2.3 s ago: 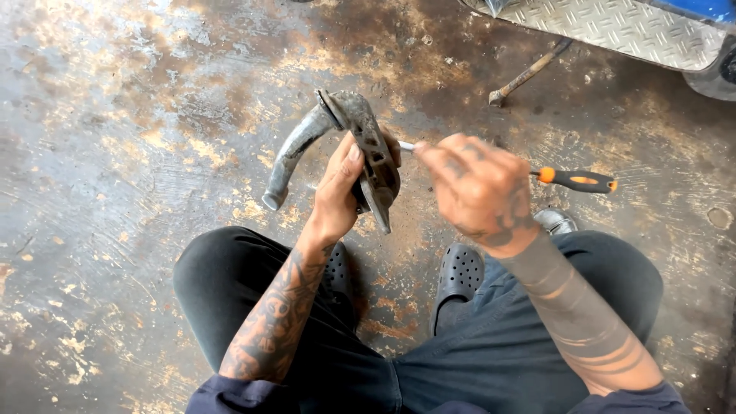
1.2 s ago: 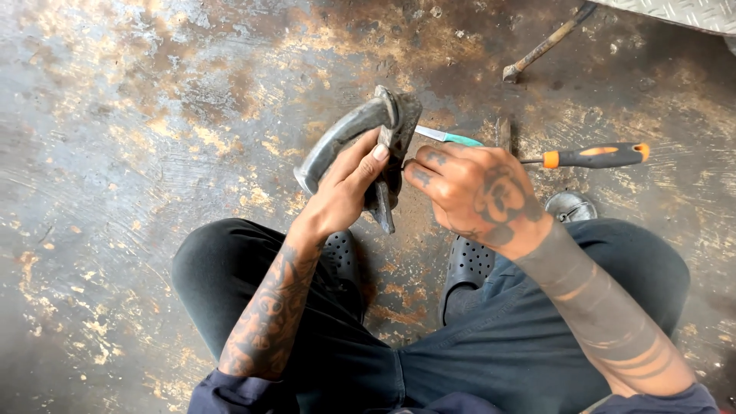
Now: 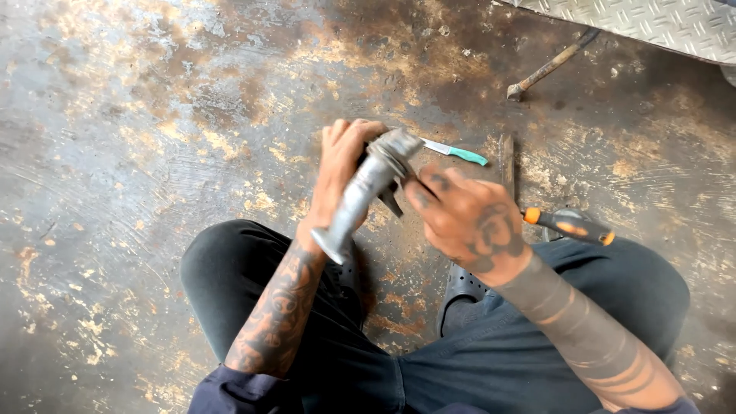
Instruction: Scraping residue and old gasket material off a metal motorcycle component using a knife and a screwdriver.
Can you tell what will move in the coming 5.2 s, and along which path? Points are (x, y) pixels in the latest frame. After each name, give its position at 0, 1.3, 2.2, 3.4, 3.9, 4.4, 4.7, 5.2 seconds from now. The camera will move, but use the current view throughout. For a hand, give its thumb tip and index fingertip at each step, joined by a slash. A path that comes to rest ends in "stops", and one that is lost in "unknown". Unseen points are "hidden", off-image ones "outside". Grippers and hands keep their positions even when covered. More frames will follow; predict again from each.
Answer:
grey metal brake pedal assembly: (379, 167) (376, 192) (348, 145) (373, 128) (375, 139) (377, 147) (392, 133) (381, 137)
screwdriver with black and orange handle: (529, 215) (530, 230) (535, 223) (515, 212) (518, 219) (552, 194) (539, 202) (522, 193)
left hand: (385, 167)/(389, 133) (360, 194)/(381, 142) (345, 158)/(376, 146) (375, 141)/(378, 126) (375, 159)/(395, 150) (371, 158)/(384, 152) (386, 147)/(393, 136) (386, 153)/(394, 139)
right hand: (432, 188)/(412, 177) (424, 185)/(407, 181) (427, 185)/(416, 184) (419, 176)/(409, 165) (418, 186)/(406, 183) (445, 173)/(430, 178) (433, 181)/(419, 162) (421, 177)/(415, 171)

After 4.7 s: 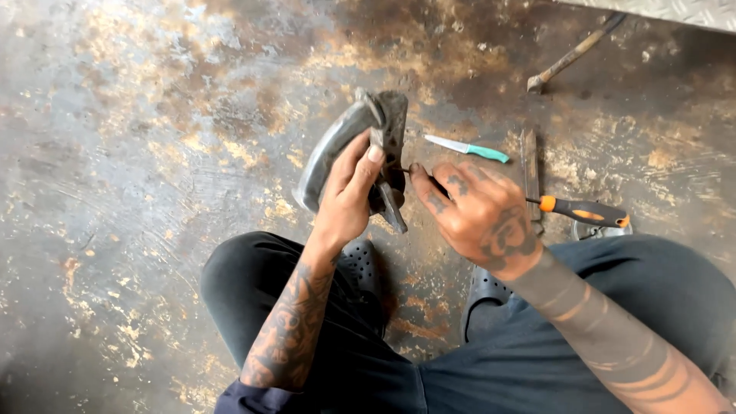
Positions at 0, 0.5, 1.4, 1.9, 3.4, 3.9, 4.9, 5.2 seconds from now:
grey metal brake pedal assembly: (385, 138) (375, 143) (332, 156) (314, 182) (333, 143) (353, 155) (360, 152) (373, 163)
screwdriver with black and orange handle: (541, 202) (522, 193) (513, 143) (478, 159) (433, 209) (455, 195) (448, 178) (409, 226)
left hand: (379, 154)/(388, 141) (380, 160)/(389, 143) (328, 170)/(361, 160) (318, 195)/(343, 162) (320, 153)/(351, 134) (337, 164)/(356, 167) (354, 165)/(369, 158) (358, 174)/(371, 173)
right hand: (429, 185)/(414, 167) (417, 182)/(411, 176) (479, 147)/(462, 135) (443, 159)/(432, 153) (401, 218)/(403, 223) (373, 225)/(357, 198) (382, 216)/(377, 193) (385, 235)/(368, 214)

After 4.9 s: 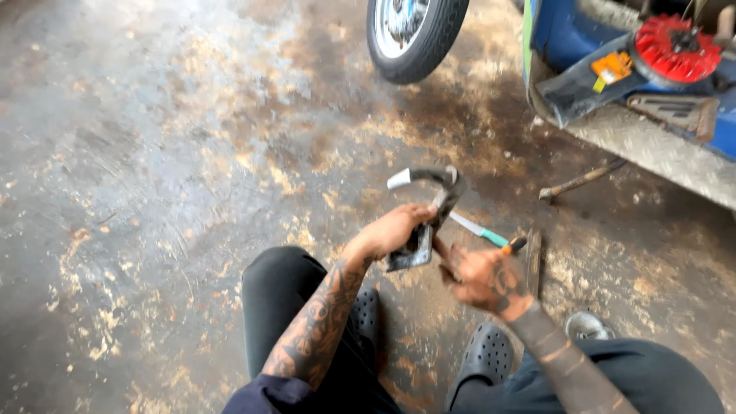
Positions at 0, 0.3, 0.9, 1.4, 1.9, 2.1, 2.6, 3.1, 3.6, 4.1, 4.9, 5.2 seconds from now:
grey metal brake pedal assembly: (438, 209) (444, 222) (432, 213) (438, 210) (448, 221) (453, 225) (448, 231) (447, 218) (449, 217) (451, 224) (458, 210) (457, 213)
screwdriver with black and orange handle: (505, 251) (462, 280) (510, 256) (528, 240) (514, 247) (510, 245) (460, 270) (458, 310) (471, 270) (436, 323) (456, 290) (461, 286)
left hand: (435, 215)/(439, 219) (432, 225)/(436, 231) (420, 213)/(430, 214) (431, 212)/(434, 219) (433, 220)/(440, 230) (440, 227)/(445, 237) (443, 228)/(449, 233) (433, 214)/(446, 219) (433, 219)/(446, 218) (438, 226)/(446, 231) (463, 218)/(461, 206) (461, 222)/(465, 212)
right hand: (439, 266)/(439, 247) (441, 280)/(427, 261) (443, 267)/(431, 245) (462, 249)/(439, 231) (450, 269)/(438, 244) (446, 278)/(439, 254) (432, 278)/(438, 272) (431, 288)/(446, 295) (414, 295)/(427, 289) (413, 301)/(423, 299) (495, 236)/(467, 269) (494, 234)/(470, 265)

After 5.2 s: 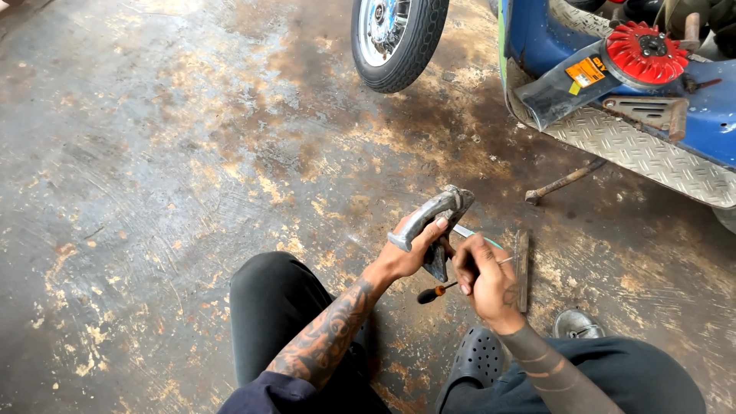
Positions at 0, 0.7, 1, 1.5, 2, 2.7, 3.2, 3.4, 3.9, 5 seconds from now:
grey metal brake pedal assembly: (444, 215) (425, 218) (397, 197) (436, 220) (438, 239) (448, 246) (458, 262) stops
screwdriver with black and orange handle: (450, 286) (482, 298) (483, 270) (474, 260) (467, 274) (492, 257) (484, 282) (481, 280) (470, 305) (497, 289)
left hand: (448, 223)/(452, 214) (434, 216)/(445, 223) (390, 200)/(420, 201) (431, 220)/(446, 219) (443, 235)/(438, 238) (441, 248)/(451, 250) (445, 257)/(467, 267) (442, 257)/(466, 268) (446, 257)/(463, 265) (436, 258)/(454, 269)
right hand: (481, 234)/(458, 265) (492, 228)/(487, 269) (515, 238)/(494, 272) (421, 312)/(444, 305) (416, 306)/(429, 315) (445, 256)/(459, 228) (494, 237)/(483, 269) (485, 245)/(471, 249) (485, 255)/(476, 249) (500, 240)/(500, 234)

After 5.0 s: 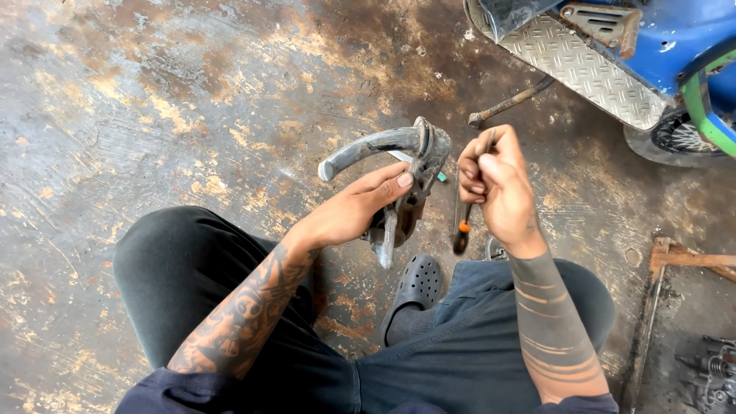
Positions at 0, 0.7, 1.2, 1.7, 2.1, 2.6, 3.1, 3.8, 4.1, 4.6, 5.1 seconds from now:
grey metal brake pedal assembly: (417, 178) (424, 185) (393, 229) (393, 227) (387, 224) (390, 226) (391, 231) (394, 230) (395, 231) (391, 225) (377, 193)
screwdriver with black and orange handle: (467, 214) (511, 131) (532, 234) (511, 241) (502, 251) (502, 270) (504, 260) (515, 270) (515, 264) (542, 254) (526, 223)
left hand: (396, 181)/(412, 186) (412, 192)/(412, 187) (385, 226)/(402, 244) (402, 239)/(410, 241) (401, 235)/(394, 247) (404, 232)/(401, 244) (405, 238)/(404, 246) (406, 241)/(406, 246) (408, 241)/(408, 246) (404, 237)/(400, 247) (383, 186)/(395, 202)
right hand: (477, 155)/(473, 145) (511, 140)/(511, 111) (461, 214)/(452, 208) (437, 213)/(431, 208) (430, 223)/(417, 212) (430, 241)/(415, 205) (427, 237)/(411, 207) (432, 236)/(415, 208) (431, 235)/(413, 205) (468, 211)/(457, 192) (503, 207)/(502, 195)

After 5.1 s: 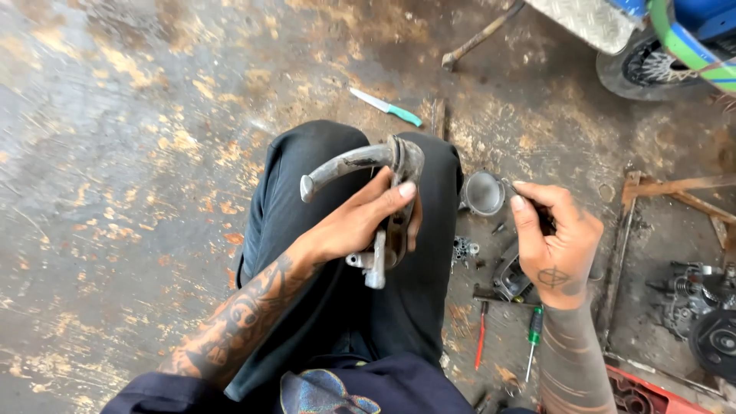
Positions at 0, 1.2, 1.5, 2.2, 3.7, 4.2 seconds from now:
grey metal brake pedal assembly: (398, 193) (421, 197) (433, 184) (423, 228) (466, 182) (469, 183)
screwdriver with black and orange handle: (543, 214) (499, 177) (512, 214) (517, 209) (603, 186) (724, 242)
left hand: (407, 188)/(415, 200) (475, 218)/(422, 246) (478, 218)/(460, 213) (466, 193)/(448, 230) (489, 166)/(495, 160) (485, 140)/(480, 169)
right hand: (519, 199)/(518, 188) (448, 191)/(447, 157) (495, 128)/(469, 145) (481, 142)/(449, 128) (567, 161)/(551, 144) (581, 177)/(558, 167)

